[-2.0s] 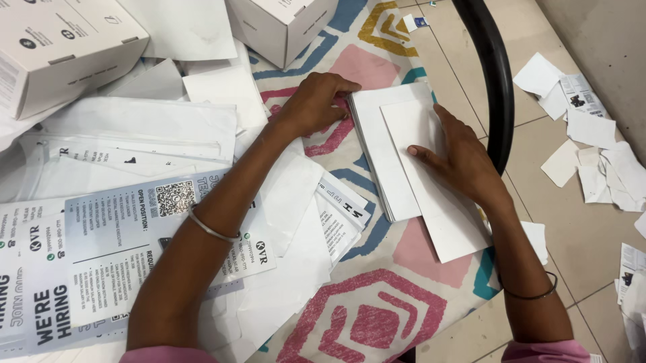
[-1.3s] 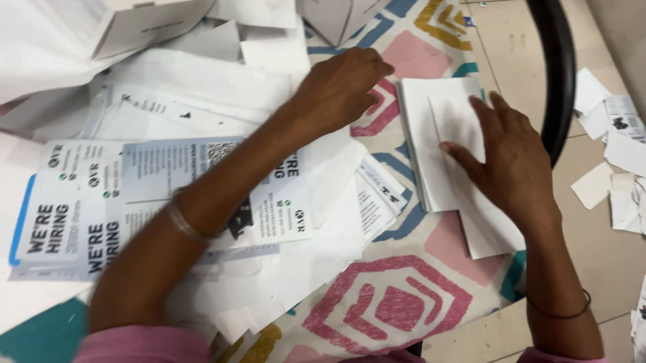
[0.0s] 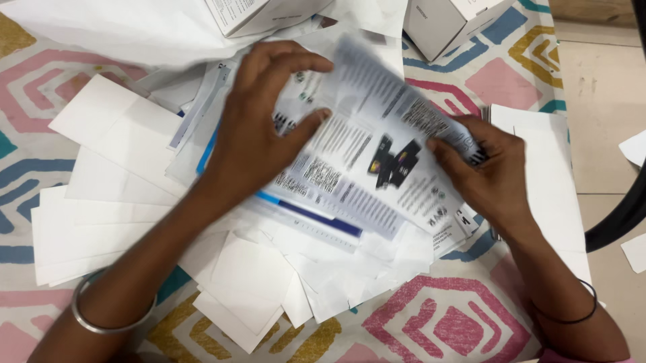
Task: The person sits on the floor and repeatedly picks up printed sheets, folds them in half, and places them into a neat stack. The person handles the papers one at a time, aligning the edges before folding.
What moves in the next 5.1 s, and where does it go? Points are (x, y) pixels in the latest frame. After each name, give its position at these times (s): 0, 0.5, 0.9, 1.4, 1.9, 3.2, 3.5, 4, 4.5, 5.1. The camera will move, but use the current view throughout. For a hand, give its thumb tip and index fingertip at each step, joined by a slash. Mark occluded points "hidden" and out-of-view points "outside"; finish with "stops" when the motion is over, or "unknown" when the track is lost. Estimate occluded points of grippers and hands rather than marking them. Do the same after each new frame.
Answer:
bunch of printed hiring flyers: (373, 141) (357, 148) (347, 162) (393, 158) (443, 94) (409, 100) (417, 99) (467, 100) (430, 115) (414, 126)
left hand: (326, 118)/(323, 68) (268, 97)/(265, 69) (322, 146)/(280, 52) (336, 174)/(327, 46) (306, 101)/(265, 26) (343, 125)/(327, 77) (344, 137)/(330, 91) (358, 157)/(329, 57) (358, 172)/(352, 142) (346, 158)/(330, 90)
right hand: (432, 144)/(431, 129) (414, 151)/(415, 132) (387, 174)/(393, 137) (453, 175)/(468, 112) (447, 144)/(455, 142) (442, 178)/(438, 148) (462, 168)/(449, 140) (439, 165)/(440, 162) (424, 177)/(425, 181) (394, 184)/(406, 156)

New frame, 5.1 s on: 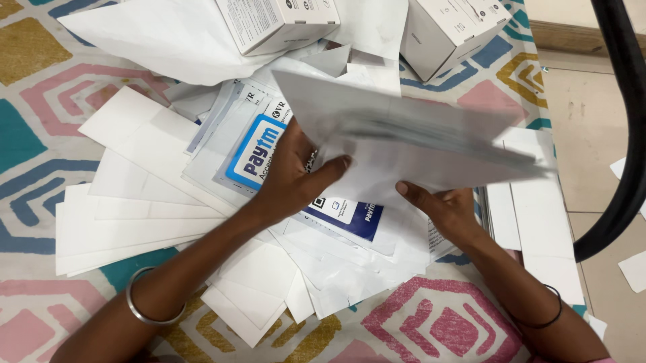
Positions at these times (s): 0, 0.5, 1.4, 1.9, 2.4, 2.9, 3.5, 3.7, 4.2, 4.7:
bunch of printed hiring flyers: (409, 136) (443, 117) (416, 120) (404, 166) (403, 110) (403, 155) (411, 94) (417, 93) (411, 84) (536, 126)
left hand: (348, 162)/(334, 103) (346, 153)/(331, 97) (339, 153)/(330, 89) (345, 149)/(349, 115) (339, 136)/(338, 111) (331, 162)/(333, 120) (337, 144)/(329, 128) (340, 140)/(337, 122) (335, 133)/(344, 130) (485, 160)/(488, 156)
right hand: (392, 189)/(402, 163) (392, 178)/(412, 206) (416, 188)/(435, 159) (401, 173)/(395, 159) (405, 165)/(396, 167) (416, 168)/(405, 160) (404, 157)/(395, 152) (406, 155)/(396, 148) (412, 148)/(403, 137) (559, 174)/(645, 112)

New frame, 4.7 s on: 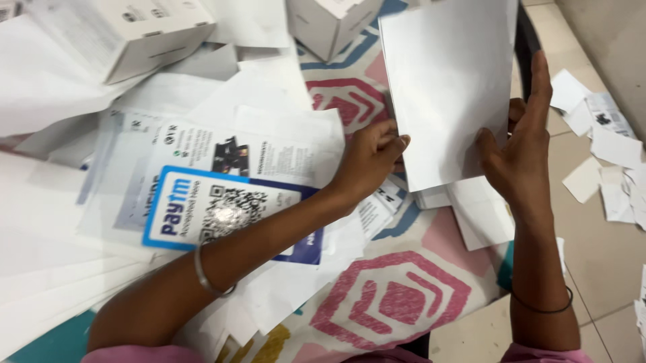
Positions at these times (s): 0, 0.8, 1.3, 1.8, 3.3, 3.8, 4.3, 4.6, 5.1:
bunch of printed hiring flyers: (449, 91) (452, 135) (450, 135) (452, 136) (428, 133) (428, 133) hidden hidden hidden
long narrow white paper strip: (481, 212) (481, 212) (481, 212) (481, 212) (478, 165) (473, 169) stops
left hand: (408, 136)/(413, 131) (408, 161)/(402, 133) (419, 175)/(426, 162) (427, 182)/(425, 164) (448, 170)/(424, 127) (423, 98)/(391, 97) (437, 118)/(397, 115) (448, 134)/(403, 130) (352, 183)/(359, 142)
right hand: (482, 133)/(542, 58) (491, 163)/(520, 96) (487, 163)/(511, 99) (488, 163)/(508, 101) (476, 167)/(491, 126) (448, 131)/(481, 94) (455, 134)/(491, 94) (451, 143)/(487, 102) (392, 171)/(399, 117)

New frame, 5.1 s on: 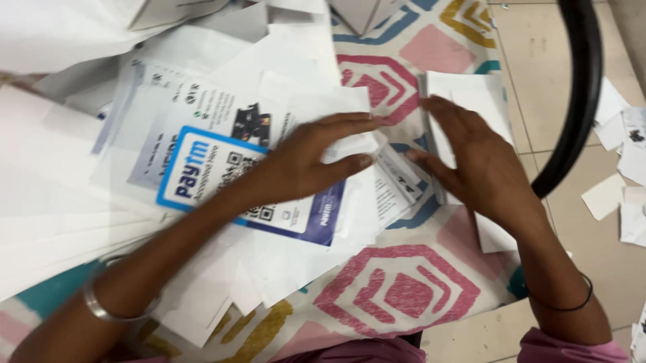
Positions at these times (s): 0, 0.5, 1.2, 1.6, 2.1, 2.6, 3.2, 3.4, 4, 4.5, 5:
bunch of printed sheets with blue Paytm QR sheet: (242, 176) (262, 181) (267, 180) (274, 135) (237, 99) (312, 91) (333, 111) (335, 86) (329, 54) (481, 90) (480, 134)
left hand: (367, 167)/(381, 125) (217, 174)/(184, 85) (230, 162)/(212, 81) (189, 125)/(96, 60) (226, 163)/(235, 192) (238, 122)/(232, 74) (246, 133)/(251, 90) (257, 135)/(251, 94) (256, 122)/(261, 85) (449, 116)/(446, 119) (439, 131)/(429, 108)
right hand: (411, 160)/(427, 102) (316, 214)/(305, 111) (323, 203)/(311, 126) (336, 168)/(333, 148) (282, 237)/(268, 188) (352, 143)/(357, 92) (359, 145)/(360, 123) (357, 142)/(355, 129) (365, 119)/(362, 99) (512, 103)/(528, 67) (509, 137)/(528, 105)

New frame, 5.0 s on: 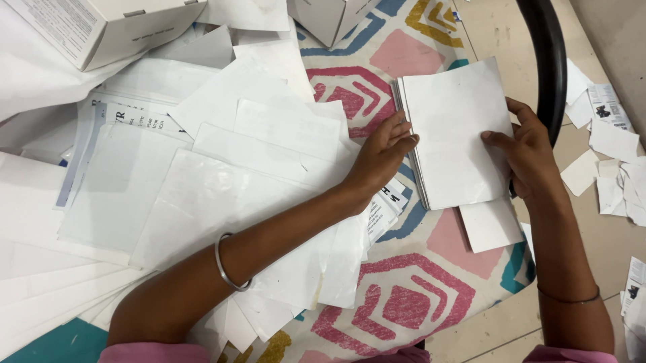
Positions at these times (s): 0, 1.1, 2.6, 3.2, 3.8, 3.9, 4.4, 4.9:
bunch of printed sheets with blue Paytm QR sheet: (454, 136) (456, 133) (431, 109) (431, 109) hidden hidden hidden hidden
long narrow white paper strip: (491, 225) (491, 225) (465, 149) (462, 154) (474, 138) (474, 137) (468, 134) (453, 156)
left hand: (414, 137)/(402, 114) (422, 177)/(426, 157) (424, 180)/(422, 151) (431, 143)/(406, 123) (398, 84)/(402, 46) (396, 79)/(408, 49) (392, 82)/(407, 62) (398, 82)/(412, 51)
right hand: (483, 135)/(497, 101) (473, 136)/(486, 97) (477, 190)/(497, 160) (475, 155)/(494, 127) (448, 216)/(447, 172) (444, 212)/(440, 178) (444, 206)/(437, 183) (417, 208)/(413, 164)

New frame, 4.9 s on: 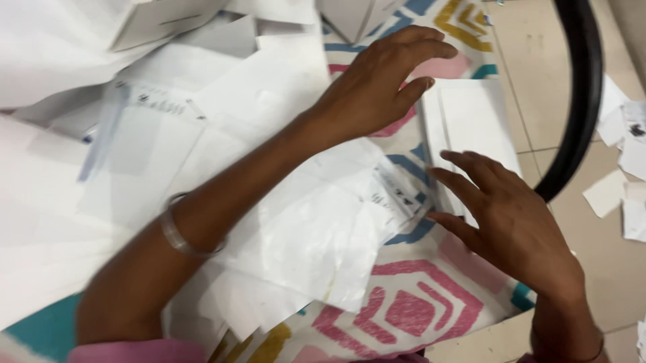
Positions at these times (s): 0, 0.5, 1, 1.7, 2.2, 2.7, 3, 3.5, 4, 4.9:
bunch of glossy white-backed sheets: (283, 232) (308, 200) (320, 211) (347, 114) (339, 115) (333, 142) (331, 110) (335, 110) (347, 101) (376, 145)
left hand: (424, 85)/(443, 53) (268, 219)/(284, 126) (238, 217)/(274, 122) (226, 124)/(207, 51) (229, 105)/(249, 117) (284, 163)/(285, 124) (248, 137)/(246, 97) (247, 142)/(219, 89) (252, 142)/(222, 83) (278, 166)/(273, 107)
right hand: (432, 218)/(432, 171) (325, 223)/(318, 141) (334, 217)/(329, 134) (383, 139)/(388, 114) (412, 95)/(405, 105) (361, 138)/(374, 97) (372, 160)/(375, 124) (385, 155)/(396, 123) (363, 171)/(368, 163) (375, 173)/(374, 160)

